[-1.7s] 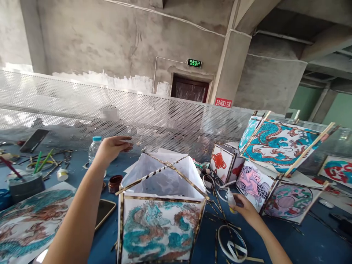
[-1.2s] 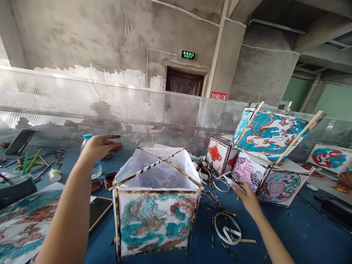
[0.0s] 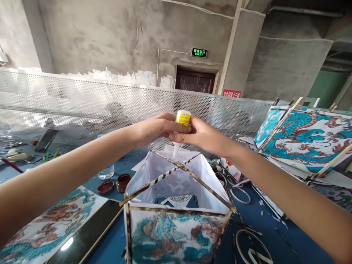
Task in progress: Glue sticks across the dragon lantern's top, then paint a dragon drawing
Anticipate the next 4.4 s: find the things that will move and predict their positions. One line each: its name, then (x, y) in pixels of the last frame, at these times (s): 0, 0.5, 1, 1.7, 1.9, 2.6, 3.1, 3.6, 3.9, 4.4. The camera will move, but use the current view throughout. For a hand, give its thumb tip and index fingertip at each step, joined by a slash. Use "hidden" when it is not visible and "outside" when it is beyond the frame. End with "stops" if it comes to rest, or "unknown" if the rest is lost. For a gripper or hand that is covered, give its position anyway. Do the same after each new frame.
small glue bottle with yellow label: (181, 126) (185, 132) (183, 135) (185, 130) (185, 133) (184, 137) (190, 132) (190, 140) (189, 132) (185, 138)
left hand: (189, 130)/(189, 134) (186, 142)/(194, 139) (186, 144)/(195, 141) (185, 139)/(191, 137) (187, 141)/(190, 140) (188, 143)/(194, 142) (195, 136)/(196, 142) (192, 137)/(195, 142) (196, 140)/(196, 140) (192, 143)/(189, 142)
right hand: (172, 134)/(171, 122) (173, 138)/(175, 127) (172, 139)/(176, 129) (176, 133)/(177, 124) (176, 136)/(178, 128) (175, 139)/(178, 129) (187, 125)/(182, 121) (189, 126)/(178, 124) (192, 126)/(178, 114) (181, 141)/(179, 125)

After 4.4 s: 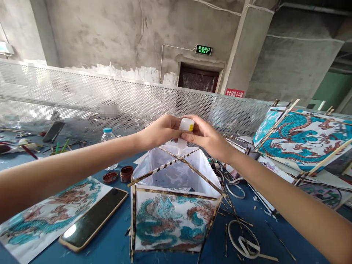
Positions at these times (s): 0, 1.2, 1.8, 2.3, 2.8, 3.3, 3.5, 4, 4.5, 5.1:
small glue bottle with yellow label: (185, 132) (188, 133) (183, 132) (179, 134) (184, 129) (192, 131) (196, 133) (240, 141) (275, 227) (269, 229)
left hand: (191, 137)/(188, 136) (191, 138)/(193, 138) (187, 137)/(186, 137) (182, 139)/(183, 140) (188, 135)/(190, 136) (195, 136)/(195, 137) (200, 138)/(199, 137) (175, 125)/(175, 79) (119, 230)/(125, 185) outside/(126, 205)
right hand: (181, 135)/(180, 121) (184, 136)/(183, 123) (178, 136)/(178, 121) (176, 138)/(175, 124) (179, 133)/(178, 118) (189, 128)/(188, 119) (193, 129)/(194, 122) (250, 145)/(250, 144) (262, 230)/(265, 227) (270, 243)/(286, 223)

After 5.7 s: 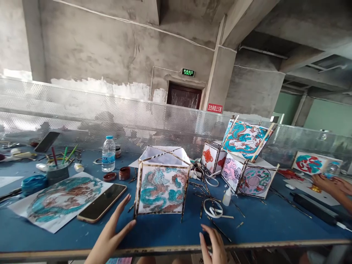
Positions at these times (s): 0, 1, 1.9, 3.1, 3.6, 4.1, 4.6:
teal and brown dragon lantern with crossed sticks: (163, 183) (164, 183) (164, 162) (146, 148) stops
left hand: (132, 217)/(128, 195) (148, 152)/(144, 149) (148, 139)/(148, 138) (138, 134)/(137, 133) (137, 135)/(136, 133) (137, 130)/(136, 129) (151, 143)/(155, 140)
right hand: (203, 232)/(201, 225) (182, 153)/(188, 155) (181, 140)/(184, 140) (158, 135)/(160, 135) (157, 135)/(159, 137) unknown

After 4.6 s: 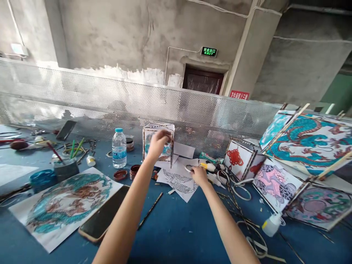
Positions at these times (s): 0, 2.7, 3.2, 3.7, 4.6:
round dragon line drawing: (186, 191) (185, 187) (186, 188) (183, 238) (185, 244)
thin sheet with line drawing: (177, 177) (184, 160) (184, 162) (187, 178) (191, 188)
thin white tape roll: (190, 169) (211, 179) stops
left hand: (166, 140)/(171, 137) (183, 163)/(183, 163) (181, 164)/(182, 164) (183, 165)/(181, 161) (171, 256)/(176, 240)
right hand: (190, 172)/(191, 171) (191, 178)/(198, 168) (210, 197)/(208, 185) outside (239, 246)/(231, 233)

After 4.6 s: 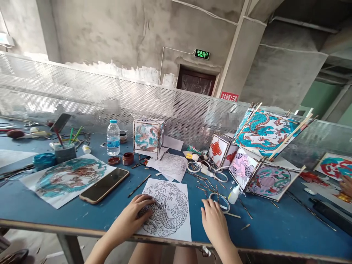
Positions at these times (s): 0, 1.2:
left hand: (151, 209)/(157, 203) (147, 173)/(152, 171)
right hand: (204, 206)/(201, 200) (160, 168)/(164, 166)

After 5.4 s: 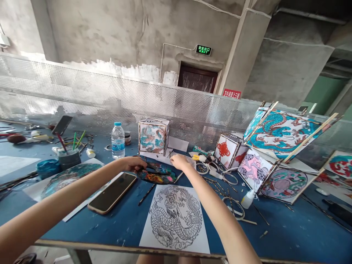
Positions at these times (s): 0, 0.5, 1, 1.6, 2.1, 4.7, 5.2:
thin sheet with line drawing: (184, 161) (178, 166) (184, 164) stops
paint-covered oval palette: (157, 174) (143, 163) (169, 173) stops
left hand: (146, 167)/(145, 168) (131, 156)/(134, 156) (162, 155)/(157, 159) (142, 166)/(144, 166) (144, 166)/(146, 164) (91, 137)/(89, 133) (75, 135)/(77, 130)
right hand: (170, 164)/(171, 160) (178, 159)/(179, 161) (193, 169)/(193, 166) (221, 162)/(219, 161) (215, 168)/(215, 166) (195, 178)/(193, 175) (195, 178)/(193, 175)

